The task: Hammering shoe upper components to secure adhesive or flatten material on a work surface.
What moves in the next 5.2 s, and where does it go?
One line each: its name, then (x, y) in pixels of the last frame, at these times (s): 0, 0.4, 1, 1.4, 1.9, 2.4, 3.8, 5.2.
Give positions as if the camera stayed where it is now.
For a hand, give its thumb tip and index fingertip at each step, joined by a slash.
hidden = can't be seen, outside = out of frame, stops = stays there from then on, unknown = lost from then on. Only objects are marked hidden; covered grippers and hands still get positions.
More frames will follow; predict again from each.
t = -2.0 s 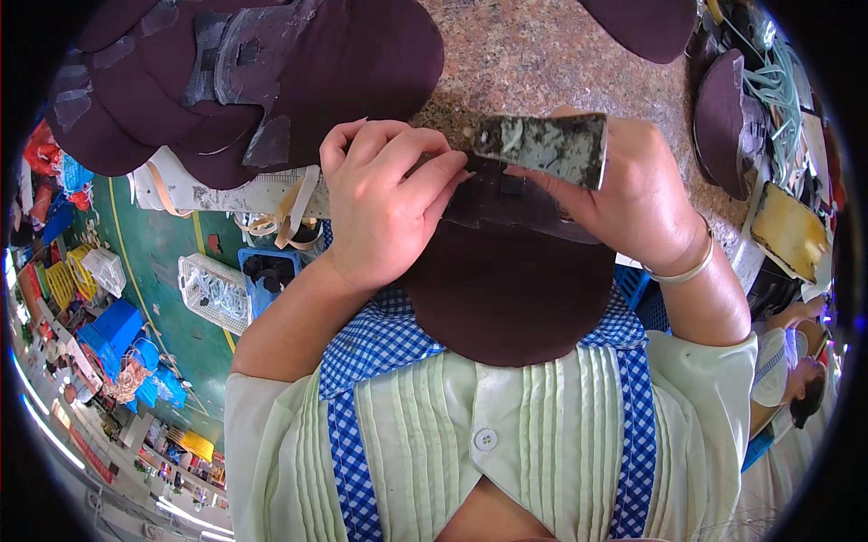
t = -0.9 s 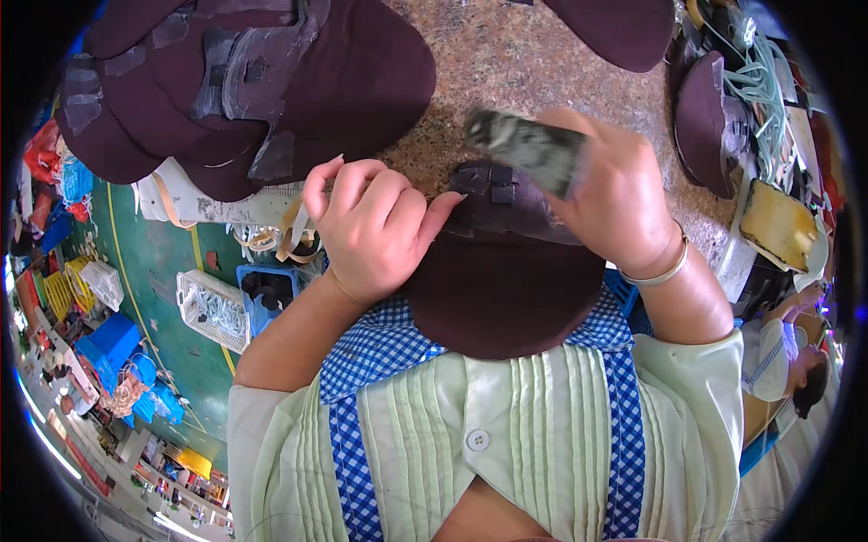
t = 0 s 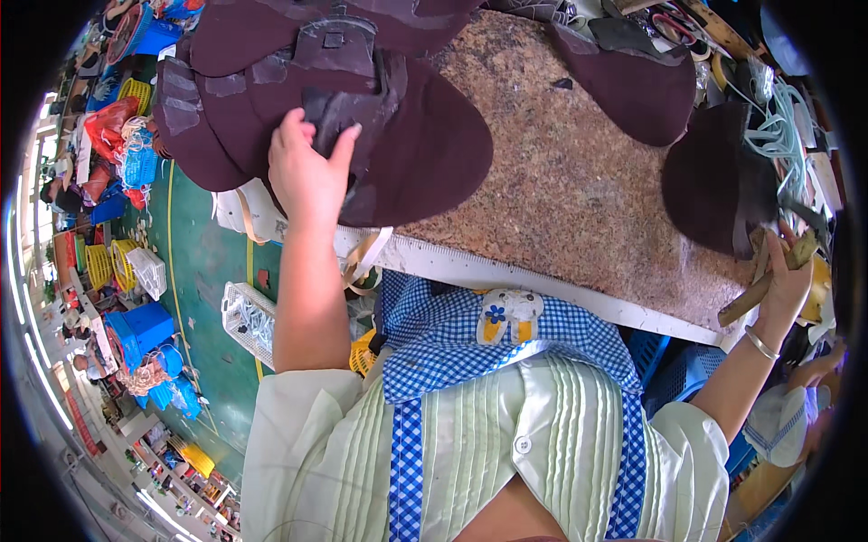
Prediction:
metal hammer with wooden handle: (789, 251) (715, 209) (657, 178) (682, 257) (653, 285) (621, 281) (620, 263) (605, 263)
maroon shoe upper: (407, 146) (403, 147) (500, 308) (530, 316) (525, 327) stops
left hand: (352, 128)/(307, 114) (344, 141)/(301, 128) (363, 90)/(405, 126) (479, 191)/(498, 155) (545, 260)/(563, 242) (545, 249)/(566, 236) (533, 245)/(548, 236) (522, 248)/(534, 237)
right hand: (770, 232)/(778, 233) (677, 216)/(689, 206) (586, 293)/(572, 206) (585, 331)/(601, 251) (638, 291)/(652, 263) (601, 298)/(612, 280) (596, 281)/(613, 262) (591, 273)/(605, 252)

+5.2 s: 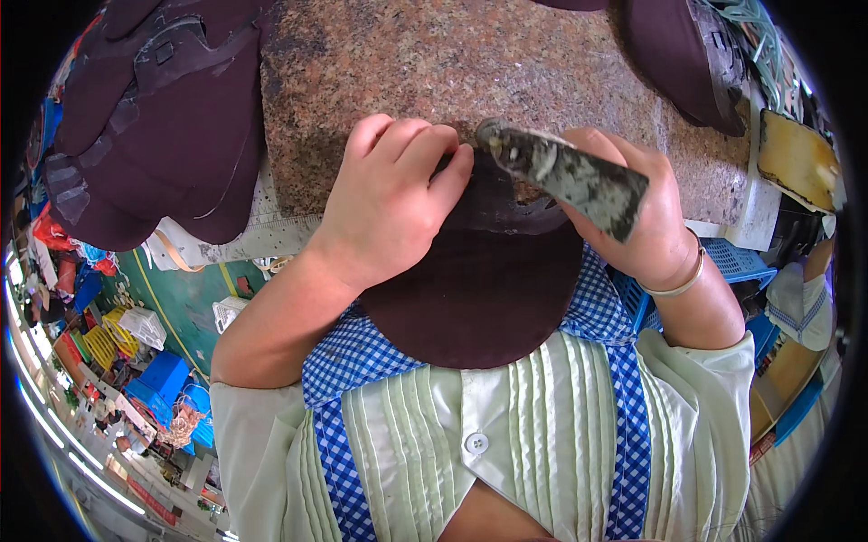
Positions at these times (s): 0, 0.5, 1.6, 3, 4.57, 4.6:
metal hammer with wooden handle: (563, 172) (542, 187) (510, 191) (463, 147) (480, 181) (469, 203)
maroon shoe upper: (472, 274) (476, 276) (471, 272) (475, 269) (493, 274) (491, 280)
left hand: (449, 181)/(461, 162) (436, 193)/(456, 161) (414, 193)/(423, 164) (410, 189)/(403, 179) (420, 216)/(411, 207) (420, 216)/(410, 207)
right hand: (548, 188)/(558, 158) (544, 191)/(545, 158) (515, 189)/(520, 166) (469, 175)/(487, 144) (459, 188)/(481, 169) (457, 192)/(481, 174)

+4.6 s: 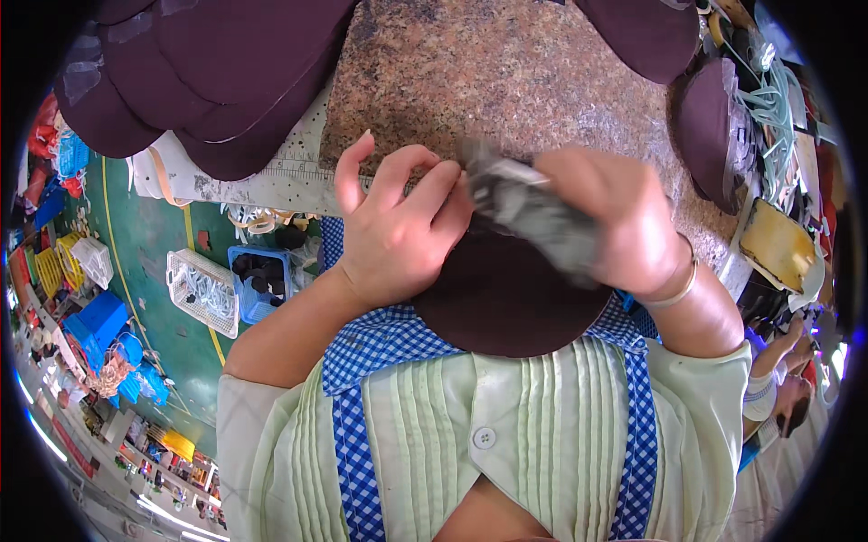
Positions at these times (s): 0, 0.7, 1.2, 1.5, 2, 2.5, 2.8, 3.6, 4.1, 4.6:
metal hammer with wooden handle: (533, 210) (593, 199) (768, 191) (774, 214) (636, 140) (619, 221) (608, 252) (595, 242) (595, 234) (613, 211)
maroon shoe upper: (509, 287) (507, 265) (667, 161) (716, 147) stops
maroon shoe upper: (244, 47) (244, 47) (244, 47) (257, 45) (471, 298) (474, 257) (459, 274) (450, 275) stops
left hand: (457, 210)/(453, 199) (478, 184)/(480, 145) (425, 20)/outside outside (516, 187)/(510, 147) (514, 171)/(553, 149) (518, 171)/(540, 168) (515, 169)/(543, 162) (501, 170)/(525, 165) (502, 170)/(524, 164)
right hand: (523, 197)/(554, 188) (580, 214)/(580, 181) (736, 199)/(749, 189) (762, 195)/(764, 190) (600, 208)/(596, 157) (606, 239)/(617, 213) (597, 259)/(606, 236) (578, 240)/(593, 216) (580, 230)/(591, 209) (583, 222)/(607, 211)

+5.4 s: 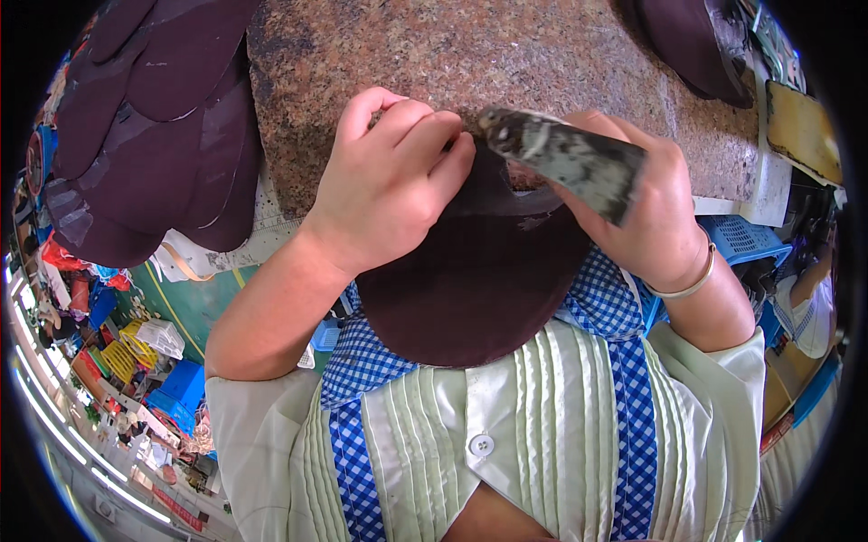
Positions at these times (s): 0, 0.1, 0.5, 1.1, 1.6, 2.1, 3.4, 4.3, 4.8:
metal hammer with wooden handle: (563, 156) (548, 183) (549, 156) (539, 165) (547, 149) (514, 157) (488, 147) (471, 181) (476, 164)
maroon shoe upper: (472, 268) (470, 273) (474, 271) (482, 272) (493, 265) (489, 265) (495, 257) stops
left hand: (449, 165)/(464, 149) (441, 156)/(455, 139) (429, 169)/(449, 150) (424, 182)/(440, 155) (420, 184)/(434, 156) (420, 173)/(417, 155) (405, 181)/(406, 166) (402, 185)/(393, 171) (410, 193)/(391, 177)
right hand: (537, 180)/(567, 158) (536, 185)/(564, 160) (538, 178)/(552, 147) (533, 177)/(536, 142) (545, 166)/(532, 135) (506, 164)/(522, 132) (483, 166)/(497, 132) (464, 176)/(475, 147) (479, 168)/(478, 139)

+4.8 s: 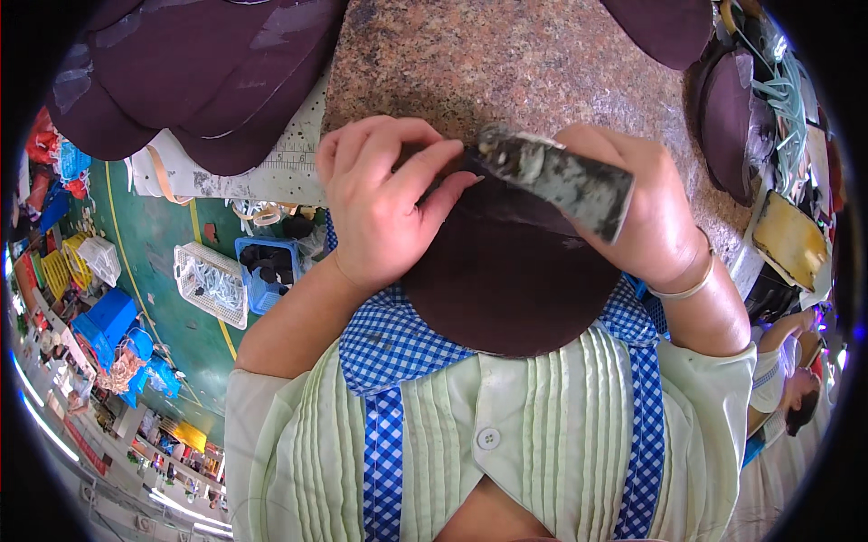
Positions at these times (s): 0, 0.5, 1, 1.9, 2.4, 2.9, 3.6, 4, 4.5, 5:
metal hammer with wooden handle: (553, 176) (557, 179) (601, 120) (685, 167) (791, 221) (707, 173) (638, 225) (671, 217) (671, 194) (618, 251)
maroon shoe upper: (509, 268) (515, 268) (512, 256) (531, 229) (735, 137) stops
maroon shoe upper: hidden hidden hidden hidden hidden hidden (621, 361) (639, 359) (598, 263) (563, 268)
left hand: (457, 178)/(451, 156) (461, 194)/(457, 177) (453, 181)/(433, 182) (511, 190)/(512, 126) unknown
right hand: (550, 180)/(569, 156) (530, 185)/(561, 168) (559, 148)/(588, 132) (639, 192)/(650, 178) (777, 210)/(780, 208) (710, 190)/(655, 139) (573, 279)/(586, 228) (593, 258)/(646, 186) (627, 207)/(642, 184) (601, 252)/(614, 230)

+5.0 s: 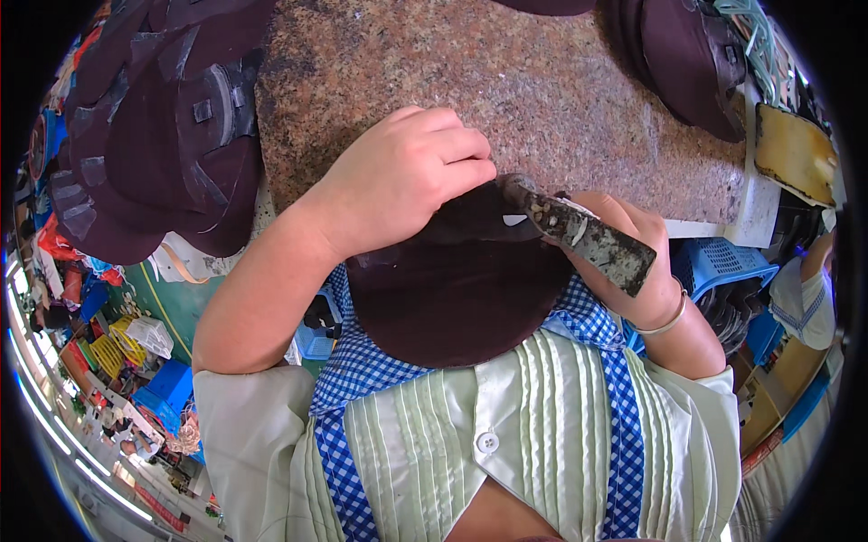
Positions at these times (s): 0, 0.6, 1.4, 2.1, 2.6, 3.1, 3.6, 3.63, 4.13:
metal hammer with wooden handle: (580, 233) (572, 207) (561, 197) (548, 198) (541, 199) (535, 203) (537, 179) (523, 192) (511, 178)
maroon shoe upper: (458, 282) (454, 280) (464, 277) (456, 286) (444, 289) (433, 292) (428, 289) (427, 289) (405, 295)
left hand: (455, 181)/(487, 170) (456, 175)/(483, 159) (437, 177)/(454, 163) (431, 189)/(449, 176) (430, 203)/(443, 182) (417, 209)/(432, 182) (414, 201)/(421, 183) (414, 201)/(421, 183) (411, 199)/(410, 183)
right hand: (564, 239)/(568, 214) (549, 225)/(554, 194) (547, 216)/(549, 189) (534, 212)/(555, 192) (536, 203)/(536, 177) (534, 202)/(519, 172) (520, 198)/(519, 171) (518, 199)/(517, 173) (496, 201)/(509, 173)

